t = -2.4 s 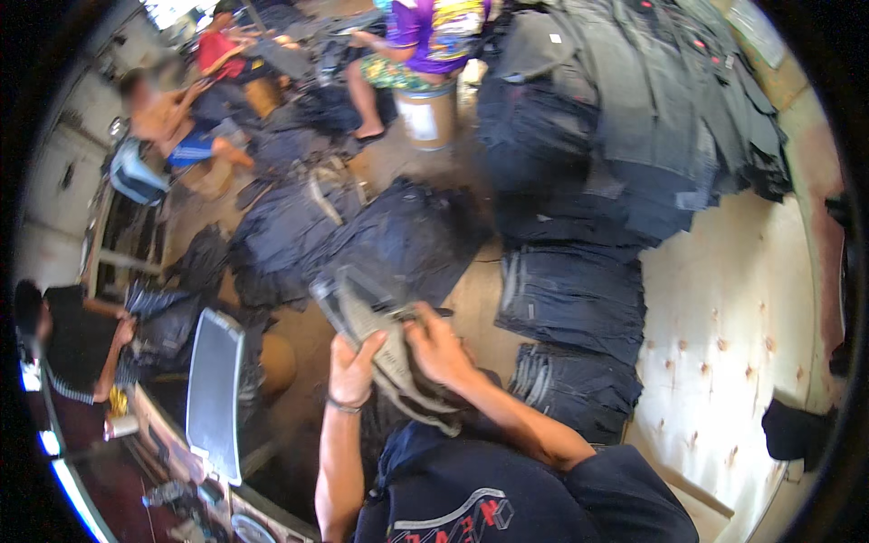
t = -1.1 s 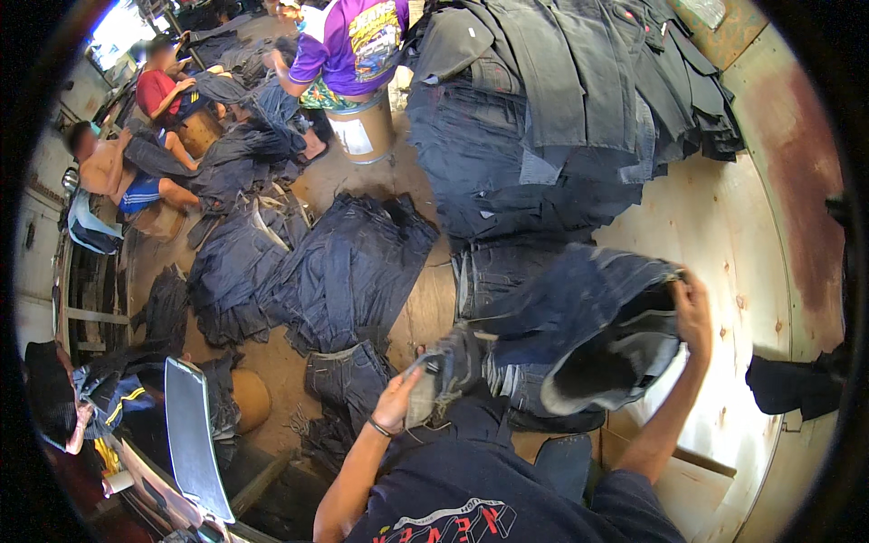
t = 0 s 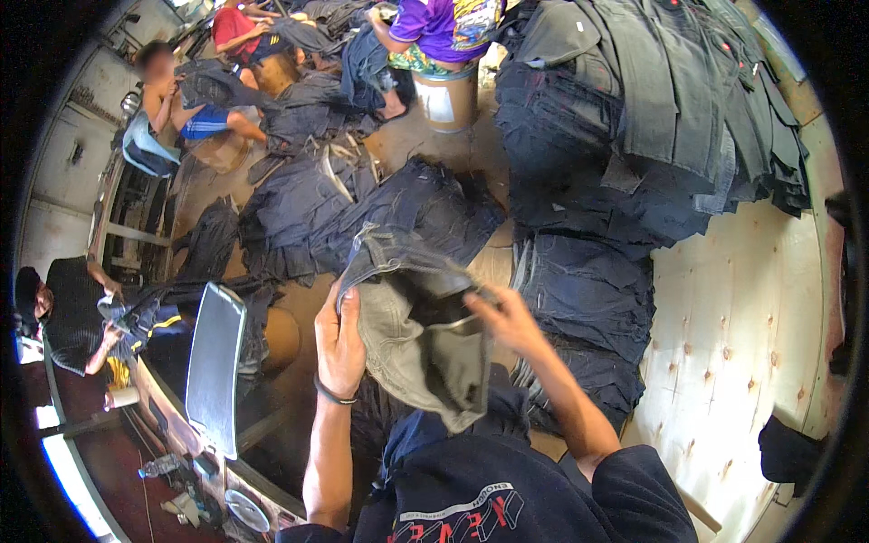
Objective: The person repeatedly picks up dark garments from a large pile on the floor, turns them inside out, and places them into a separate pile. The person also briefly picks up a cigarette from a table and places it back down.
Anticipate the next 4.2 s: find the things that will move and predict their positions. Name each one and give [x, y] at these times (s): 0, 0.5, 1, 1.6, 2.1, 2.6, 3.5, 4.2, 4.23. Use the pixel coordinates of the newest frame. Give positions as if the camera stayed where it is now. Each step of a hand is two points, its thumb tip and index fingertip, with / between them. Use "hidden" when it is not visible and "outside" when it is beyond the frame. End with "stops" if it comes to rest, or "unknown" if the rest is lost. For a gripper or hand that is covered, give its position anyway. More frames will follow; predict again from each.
dark blue jeans: [414, 326] [514, 333] [678, 300] [574, 284] stops
bundle of dark jeans: [372, 347] [372, 347] [372, 347] [372, 347] [383, 345] [380, 342] [371, 346] [302, 403] [303, 409]
left hand: [353, 291]/[358, 273] [469, 325]/[467, 273] [391, 370]/[388, 370] [391, 437]/[390, 439] [380, 443]/[377, 443] [390, 380]/[369, 374] [374, 375]/[358, 378] [361, 475]/[363, 453] [363, 477]/[365, 455]
right hand: [467, 300]/[461, 291] [599, 306]/[595, 298] [725, 256]/[729, 248] [454, 370]/[464, 362] [428, 359]/[440, 354] [391, 367]/[406, 364] [374, 402]/[379, 402] [388, 388]/[342, 391] [384, 394]/[338, 400]

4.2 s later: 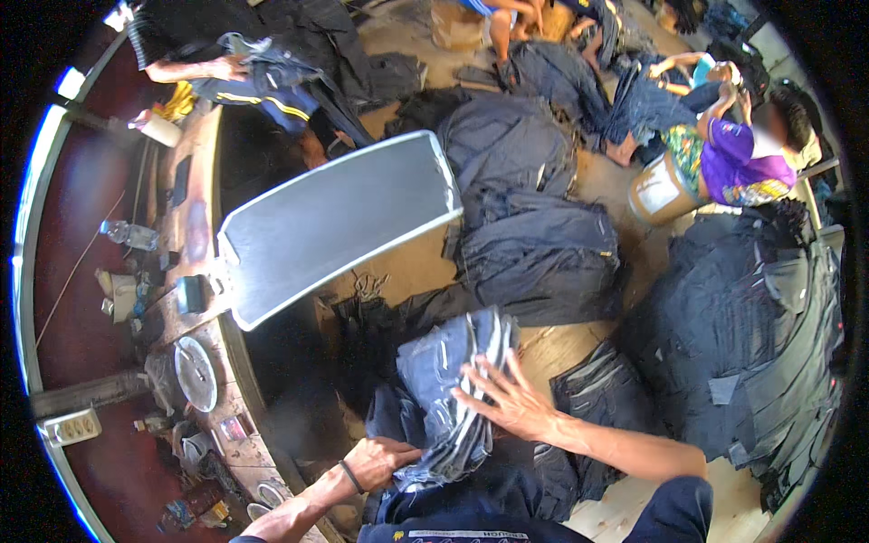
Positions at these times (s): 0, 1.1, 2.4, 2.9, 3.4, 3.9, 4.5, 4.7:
bundle of dark jeans: [451, 391] [637, 496] [429, 428] [389, 409] [466, 411] [492, 392] [543, 423] [536, 431]
dark blue jeans: hidden hidden [528, 461] [490, 407] [629, 481] outside [608, 511] [608, 511]
left hand: [398, 468]/[422, 451] [569, 541]/[610, 454] [479, 455]/[482, 427] [406, 410]/[417, 406] [418, 408]/[426, 388] [458, 403]/[464, 382] [521, 420]/[523, 405] [523, 431]/[526, 413]
right hand: [495, 411]/[460, 389] [651, 530]/[695, 500] [568, 421]/[570, 394] [522, 390]/[506, 415] [657, 513]/[656, 510] outside [572, 467]/[597, 414] [561, 460]/[571, 414]

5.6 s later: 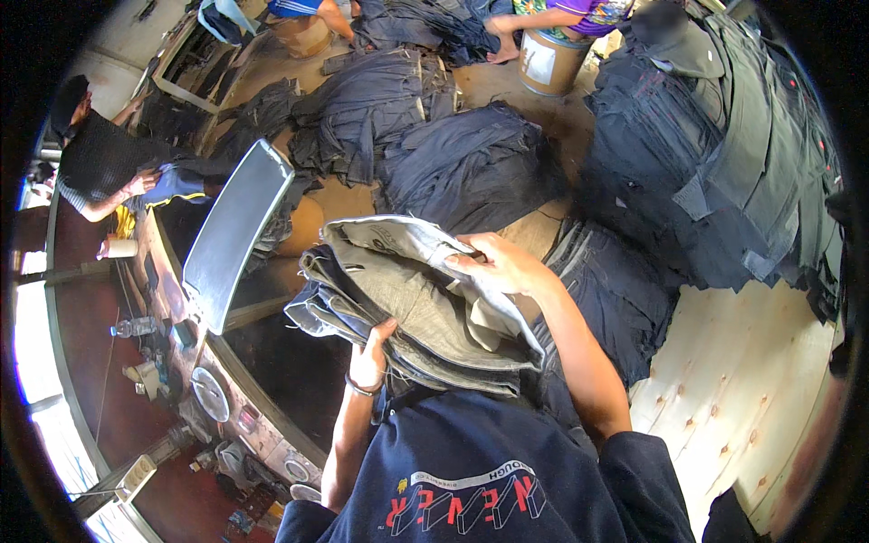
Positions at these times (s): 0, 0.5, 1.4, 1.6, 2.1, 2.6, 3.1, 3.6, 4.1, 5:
bundle of dark jeans: [367, 319] [357, 317] [419, 299] [415, 300] [375, 307] [303, 312] [286, 328] [352, 328] [388, 314] [314, 314]
dark blue jeans: [434, 285] [432, 282] [716, 325] [675, 288] [608, 287] [608, 287] [608, 287] [608, 287] [608, 287] hidden
dark blue jeans: hidden hidden hidden hidden hidden [399, 291] [382, 282] [589, 289] [713, 296] [602, 278]
left hand: [388, 324]/[388, 311] [377, 311]/[379, 302] [368, 314]/[365, 302] [368, 316]/[368, 310] [382, 307]/[382, 294] [346, 325]/[347, 310] [315, 328]/[321, 312] [319, 333]/[323, 326] [336, 325]/[339, 322] [339, 313]/[330, 289]
right hand: [448, 261]/[449, 247] [455, 265]/[451, 264] [777, 335]/[785, 330] [709, 293]/[713, 291] [410, 335]/[403, 268] [376, 285]/[377, 266] [361, 288]/[374, 292] [661, 310]/[663, 303] [755, 313]/[761, 308] [357, 309]/[339, 267]

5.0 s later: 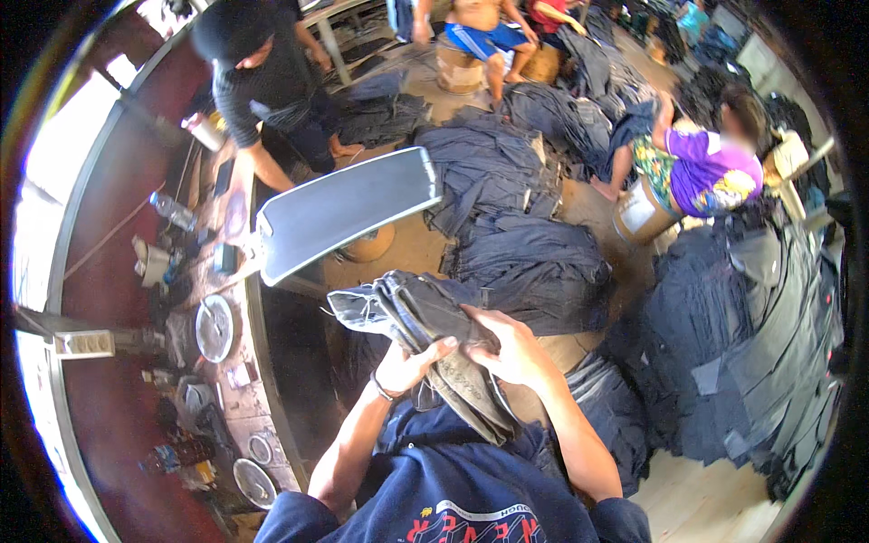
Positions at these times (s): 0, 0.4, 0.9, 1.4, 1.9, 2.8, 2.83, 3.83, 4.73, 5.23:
bundle of dark jeans: [421, 333] [359, 305] [363, 281] [411, 340] [443, 349] [430, 315] [430, 313] hidden hidden hidden
dark blue jeans: hidden [440, 324] [451, 330] [582, 403] [699, 478] [635, 422] [635, 422] [635, 422] hidden hidden
dark blue jeans: hidden hidden hidden hidden hidden [493, 345] [494, 339] [549, 376] [649, 424] [637, 435]
dark blue jeans: hidden hidden hidden hidden hidden hidden hidden [380, 321] [421, 333] [451, 332]
left hand: [448, 345]/[445, 320] [394, 331]/[400, 325] [381, 300]/[389, 291] [389, 325]/[396, 321] [402, 324]/[393, 313] [453, 338]/[454, 333] [457, 336]/[458, 331] [428, 318]/[435, 321] [477, 346]/[474, 348] [464, 374]/[462, 353]
right hand: [468, 350]/[469, 308] [468, 304]/[471, 310] [481, 311]/[475, 332] [642, 410]/[636, 416] [737, 481]/[734, 490] [519, 339]/[519, 314] [512, 346]/[519, 313] [598, 373]/[594, 368] [607, 398]/[618, 393] [487, 362]/[497, 328]

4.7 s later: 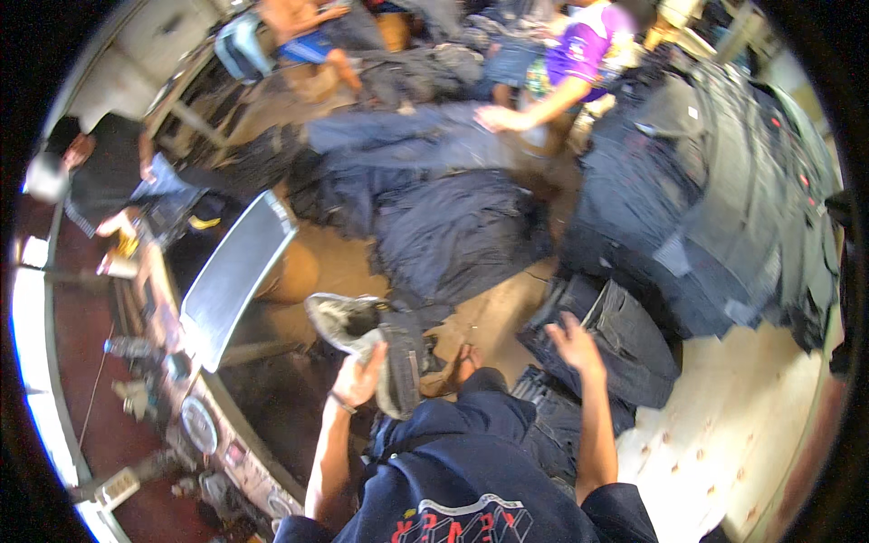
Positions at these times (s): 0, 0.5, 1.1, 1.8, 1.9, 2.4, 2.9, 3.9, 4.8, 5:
dark blue jeans: [369, 342] [392, 330] [405, 343] [478, 332] [531, 348] [632, 477] [547, 414] stops
dark jeans with loose threads: hidden hidden hidden [398, 340] [398, 340] [398, 340] [398, 340] [398, 340] [395, 339] [381, 345]
left hand: [380, 348]/[385, 348] [369, 383]/[366, 361] [302, 381]/[291, 347] [303, 365]/[307, 328] [329, 352]/[334, 327] [426, 354]/[425, 351] [346, 386]/[345, 390] [394, 388]/[386, 380] [378, 376]/[363, 365] [366, 399]/[350, 385]
right hand: [555, 333]/[570, 320] [390, 361]/[393, 322] [369, 335]/[374, 342] [513, 335]/[522, 336] [580, 366]/[585, 366] [661, 490]/[668, 482] [571, 423]/[573, 423] [423, 397]/[429, 395] [442, 398]/[445, 396] [433, 403]/[438, 404]

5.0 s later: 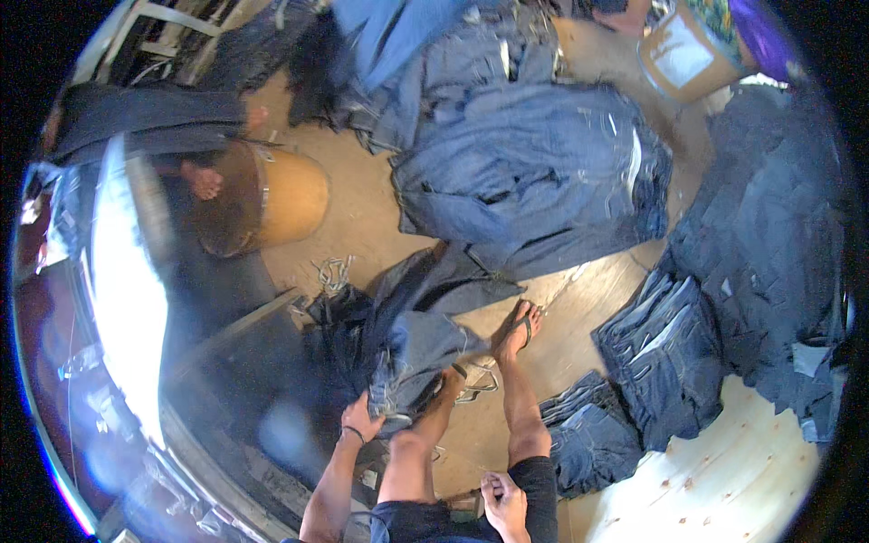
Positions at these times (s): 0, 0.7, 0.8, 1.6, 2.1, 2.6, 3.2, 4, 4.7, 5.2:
dark jeans with loose threads: [414, 346] [436, 465] [420, 500] outside outside hidden hidden hidden hidden outside
left hand: [385, 418]/[364, 391] [449, 511]/[445, 478] outside/[447, 505] outside/[298, 499] outside unknown
right hand: [486, 481]/[490, 477] [485, 485]/[499, 448] [477, 503]/[484, 465] outside outside unknown

